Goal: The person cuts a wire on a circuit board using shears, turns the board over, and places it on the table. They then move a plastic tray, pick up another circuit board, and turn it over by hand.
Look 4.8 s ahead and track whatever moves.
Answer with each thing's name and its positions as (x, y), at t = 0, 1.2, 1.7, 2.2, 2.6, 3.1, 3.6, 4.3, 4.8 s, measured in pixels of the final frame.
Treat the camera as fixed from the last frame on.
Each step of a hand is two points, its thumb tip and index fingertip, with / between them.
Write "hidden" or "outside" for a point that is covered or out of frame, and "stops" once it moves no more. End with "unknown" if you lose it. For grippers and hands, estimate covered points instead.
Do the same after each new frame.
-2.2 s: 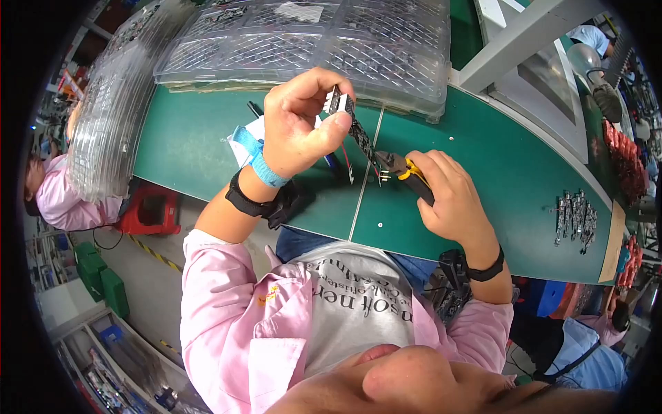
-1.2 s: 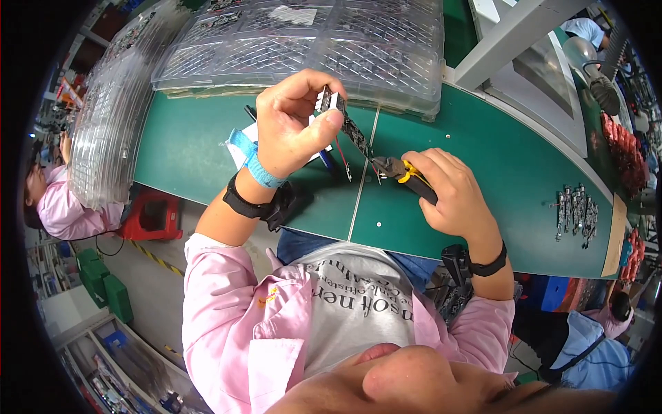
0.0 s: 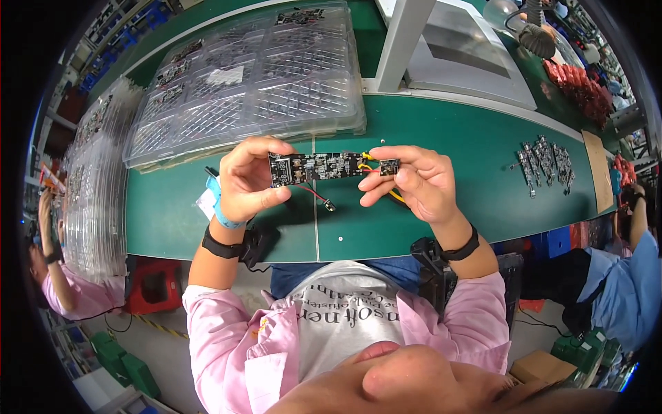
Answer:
black circuit board with wires: (323, 167) (492, 148) (514, 175) stops
black circuit board with wires: hidden hidden hidden hidden (169, 63) (320, 160) (327, 182) (338, 176) (335, 174)
left hand: (287, 197)/(284, 149) (313, 175)/(319, 141) (290, 144)/(289, 124) (181, 98)/(179, 94) (173, 72)/(169, 62) (309, 182)/(287, 137) (323, 209)/(296, 162) (330, 203)/(304, 157) (326, 198)/(305, 159)
right hand: (403, 170)/(373, 151) (512, 161)/(506, 151) (412, 172)/(408, 158) (369, 138)/(363, 135) (365, 152)/(358, 152) (355, 382)/(334, 399) (376, 231)/(381, 202) (411, 167)/(390, 153) (396, 167)/(381, 154)

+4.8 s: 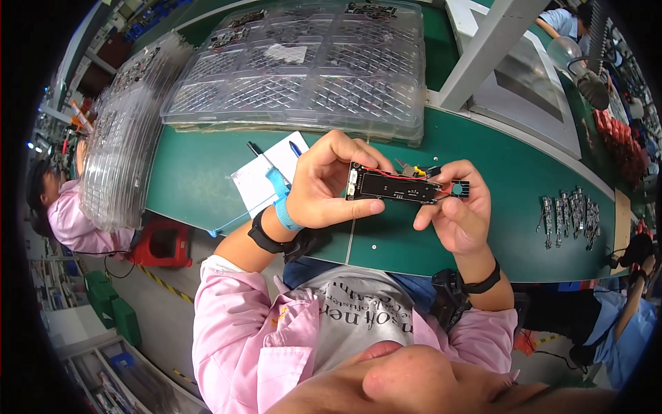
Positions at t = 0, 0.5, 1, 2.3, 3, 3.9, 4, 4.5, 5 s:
black circuit board with wires: (394, 187) (402, 179) (405, 178) (399, 188) (392, 184) (383, 178) stops
left hand: (379, 210)/(369, 166) (376, 192)/(371, 142) (376, 200)/(380, 146) (370, 205)/(371, 158) (365, 198)/(363, 144) (357, 190)/(356, 134) (358, 189)/(356, 134) (356, 188)/(353, 132) (359, 182)/(355, 131)
right hand: (455, 195)/(442, 177) (449, 193)/(452, 184) (438, 202)/(447, 198) (436, 207)/(451, 203) (433, 217)/(458, 194) (436, 214)/(462, 184) (436, 214)/(462, 184) (434, 216)/(462, 181) (435, 213)/(457, 179)

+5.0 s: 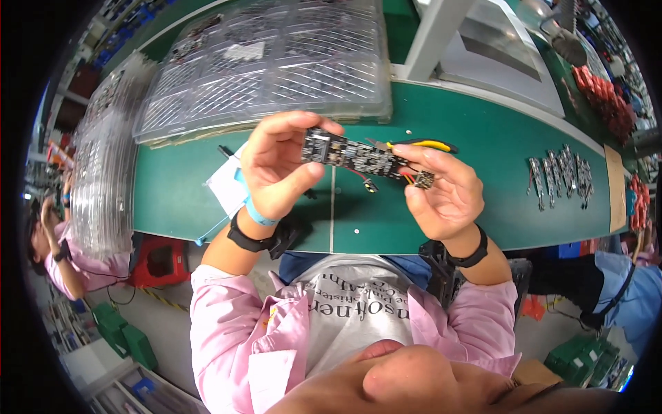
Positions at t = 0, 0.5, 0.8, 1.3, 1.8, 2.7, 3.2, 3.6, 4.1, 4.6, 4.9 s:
black circuit board with wires: (354, 156) (363, 153) (373, 136) (508, 145) (511, 155) stops
black circuit board with wires: (190, 47) (190, 47) (190, 47) (190, 47) (181, 50) (189, 43) (186, 31) (242, 122) (355, 148) (350, 136) (341, 130)
left hand: (322, 167)/(309, 116) (331, 178)/(315, 124) (337, 164)/(327, 119) (277, 408)/(291, 408) (166, 70)/(164, 63) (190, 51)/(189, 47) (187, 27)/(188, 26) (246, 100)/(254, 90) (356, 153)/(361, 139) (332, 150)/(337, 117) (329, 143)/(331, 113)
right hand: (409, 188)/(424, 148) (396, 178)/(401, 138) (408, 155)/(413, 128) (514, 157)/(526, 152) (408, 133)/(404, 125) (396, 127)/(394, 123) (395, 117)/(393, 119) (396, 117)/(392, 115) (393, 139)/(381, 132) (404, 137)/(395, 131) (394, 137)/(388, 133)

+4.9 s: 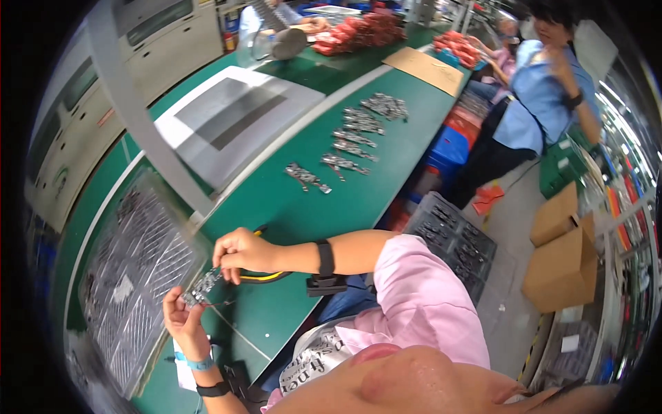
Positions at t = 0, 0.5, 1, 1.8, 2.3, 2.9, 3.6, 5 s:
black circuit board with wires: (202, 288) (210, 284) (189, 295) (183, 300) (183, 303) (186, 309) (210, 288) (200, 302)
left hand: (201, 302)/(186, 285) (209, 303)/(195, 289) (197, 309)/(181, 290) (193, 319)/(177, 300) (191, 321)/(176, 300) (198, 328)/(179, 306) (187, 313)/(175, 292) (206, 325)/(189, 298)
right hand: (223, 264)/(219, 265) (233, 251)/(228, 248) (236, 262)/(221, 251) (237, 273)/(220, 260) (239, 275)/(223, 259) (244, 272)/(230, 257) (233, 289)/(218, 277) (236, 288)/(220, 269)

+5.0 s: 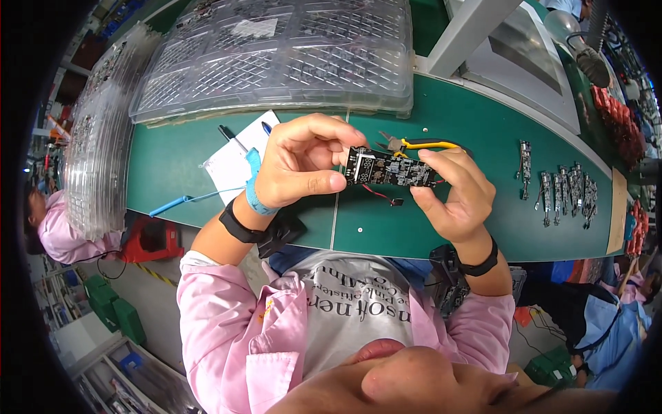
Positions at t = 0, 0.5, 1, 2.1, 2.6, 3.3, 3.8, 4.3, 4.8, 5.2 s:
black circuit board with wires: (391, 171) (392, 171) (464, 126) (556, 146) stops
black circuit board with wires: hidden hidden hidden outside (201, 1) (382, 154) (378, 163) (386, 168) (388, 173) (381, 160)
left hand: (343, 184)/(357, 133) (340, 186)/(356, 135) (351, 141)/(360, 106) outside (205, 15)/(202, 12) (307, 138)/(303, 117) (323, 148)/(316, 135) (330, 156)/(329, 144) (331, 163)/(332, 144) (344, 142)/(350, 129)
right hand: (413, 185)/(427, 152) (409, 187)/(424, 154) (474, 158)/(484, 150) (408, 160)/(402, 154) (405, 155)/(404, 149) (461, 162)/(424, 123) (451, 159)/(430, 193) (452, 173)/(421, 154) (452, 177)/(424, 157) (422, 177)/(413, 160)

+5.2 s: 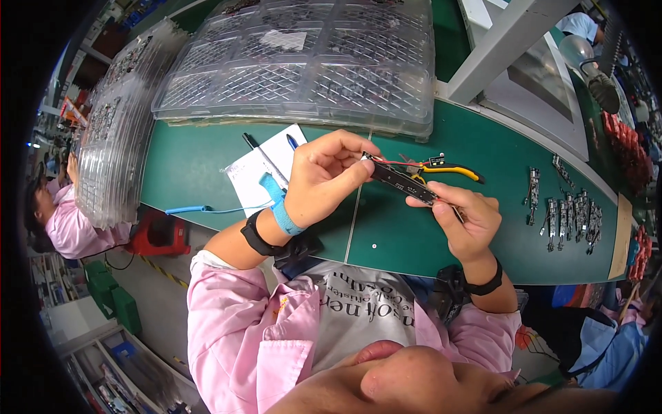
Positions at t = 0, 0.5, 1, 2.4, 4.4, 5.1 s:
black circuit board with wires: (401, 181) (398, 182) (395, 182) (409, 183) (407, 201) (410, 162)
left hand: (369, 162)/(374, 151) (364, 160)/(371, 151) (364, 158)/(372, 148) (366, 170)/(390, 155) (355, 188)/(383, 168) (369, 170)/(387, 144)
right hand: (438, 200)/(431, 183) (430, 204)/(427, 186) (427, 208)/(421, 189) (456, 197)/(450, 181) (442, 221)/(460, 201) (438, 179)/(444, 158)

